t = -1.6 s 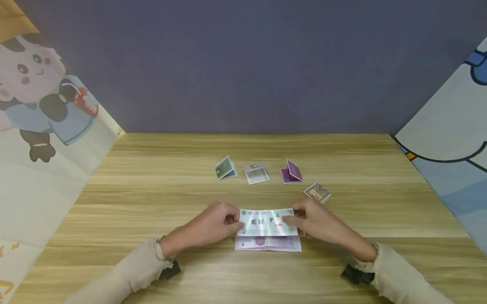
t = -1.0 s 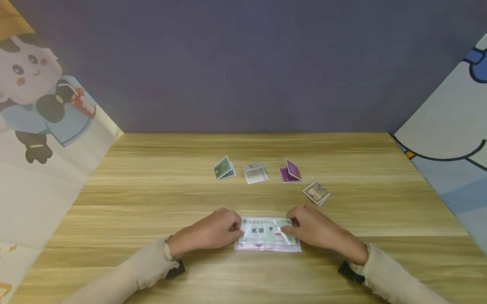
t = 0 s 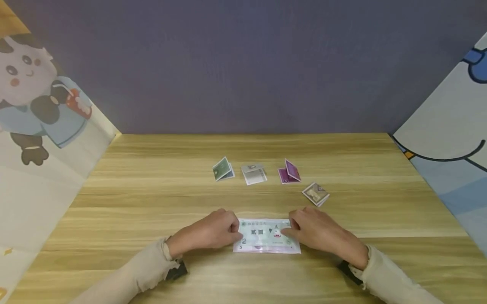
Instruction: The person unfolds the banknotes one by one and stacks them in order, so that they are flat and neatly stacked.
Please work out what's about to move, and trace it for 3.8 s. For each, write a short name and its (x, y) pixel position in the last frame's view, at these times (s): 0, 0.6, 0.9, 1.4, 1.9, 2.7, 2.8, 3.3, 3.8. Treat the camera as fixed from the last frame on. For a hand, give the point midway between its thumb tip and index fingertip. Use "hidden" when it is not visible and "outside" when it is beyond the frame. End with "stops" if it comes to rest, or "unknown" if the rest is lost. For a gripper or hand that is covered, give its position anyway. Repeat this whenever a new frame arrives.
left hand: (238, 242) (238, 240) (237, 236) (235, 216) (234, 198) (241, 172) (242, 170) (246, 178) (245, 176)
right hand: (293, 234) (291, 221) (290, 212) (277, 175) (257, 160) (257, 170) (257, 170) (251, 170) (261, 170)

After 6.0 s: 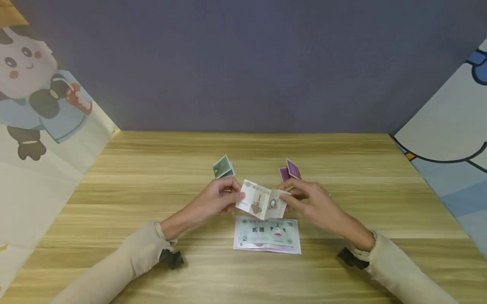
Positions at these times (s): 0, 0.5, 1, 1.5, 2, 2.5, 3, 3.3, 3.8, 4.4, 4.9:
cream 1 banknote: (264, 201) (266, 205) (268, 217) (268, 229) stops
left hand: (245, 198) (243, 205) (240, 219) (240, 231) stops
right hand: (282, 197) (288, 202) (289, 210) (286, 220) (285, 222) (285, 224) (284, 223) (288, 220) (309, 176) (294, 169) (297, 177)

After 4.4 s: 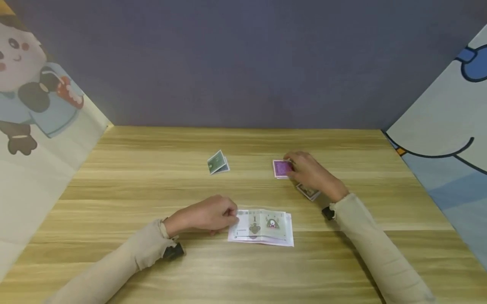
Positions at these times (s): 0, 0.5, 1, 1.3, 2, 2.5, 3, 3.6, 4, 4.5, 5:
magenta banknote: (282, 169) (285, 174) (283, 174) (278, 174) (267, 182) (261, 190) (264, 193) (259, 206) (257, 204) (259, 210) (262, 211)
left hand: (234, 226) (235, 226) (235, 225) (235, 222) (251, 185) (251, 198) (251, 202) (248, 208) (249, 208) (244, 210) (240, 212)
right hand: (288, 165) (291, 172) (287, 170) (284, 170) (273, 179) (268, 187) (270, 181) (258, 197) (259, 201) (272, 206) (284, 210)

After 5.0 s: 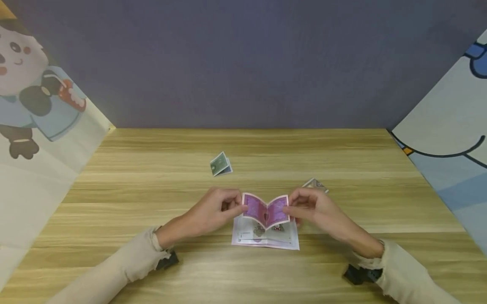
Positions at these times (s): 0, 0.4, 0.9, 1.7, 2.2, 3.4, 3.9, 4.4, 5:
large lilac 5 banknote: (266, 245) (266, 245) (266, 245) (266, 245) (266, 245) (265, 246) (264, 234) stops
magenta banknote: (266, 214) (267, 212) (266, 215) (263, 225) (264, 226) (264, 227) (263, 217) stops
left hand: (244, 215) (242, 217) (239, 223) (239, 233) (240, 235) (240, 245) (238, 236) (237, 238) (235, 220)
right hand: (289, 213) (294, 214) (293, 217) (290, 226) (291, 226) (281, 239) (280, 228) (280, 227) (276, 214)

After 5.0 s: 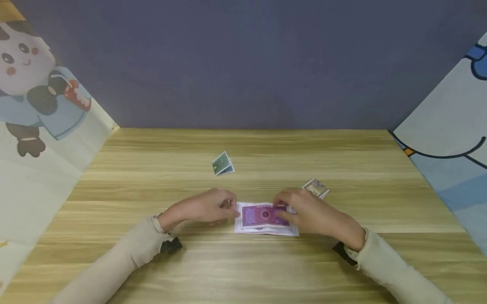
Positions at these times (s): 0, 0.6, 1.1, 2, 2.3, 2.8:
dark green banknote: (222, 164) (222, 164) (223, 163) (226, 168) (234, 166) (248, 168)
left hand: (236, 218) (227, 174) (220, 157) (225, 167) (233, 166) (247, 169)
right hand: (277, 213) (270, 183) (260, 169) (257, 174) (256, 166) (257, 168)

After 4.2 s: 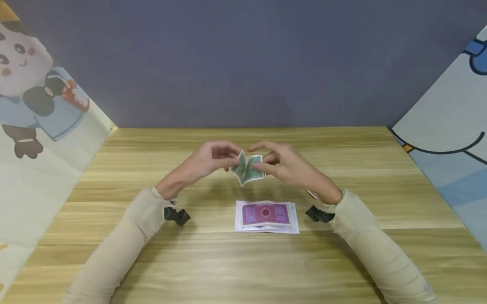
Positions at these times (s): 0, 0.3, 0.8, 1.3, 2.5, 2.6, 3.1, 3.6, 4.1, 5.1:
dark green banknote: (247, 168) (248, 171) (257, 184) (260, 194) (265, 217) stops
left hand: (242, 159) (241, 163) (239, 179) (239, 192) (245, 214) stops
right hand: (253, 161) (257, 168) (272, 178) (280, 191) (282, 213) (282, 214) (282, 212) (282, 211) (289, 205) (318, 180)

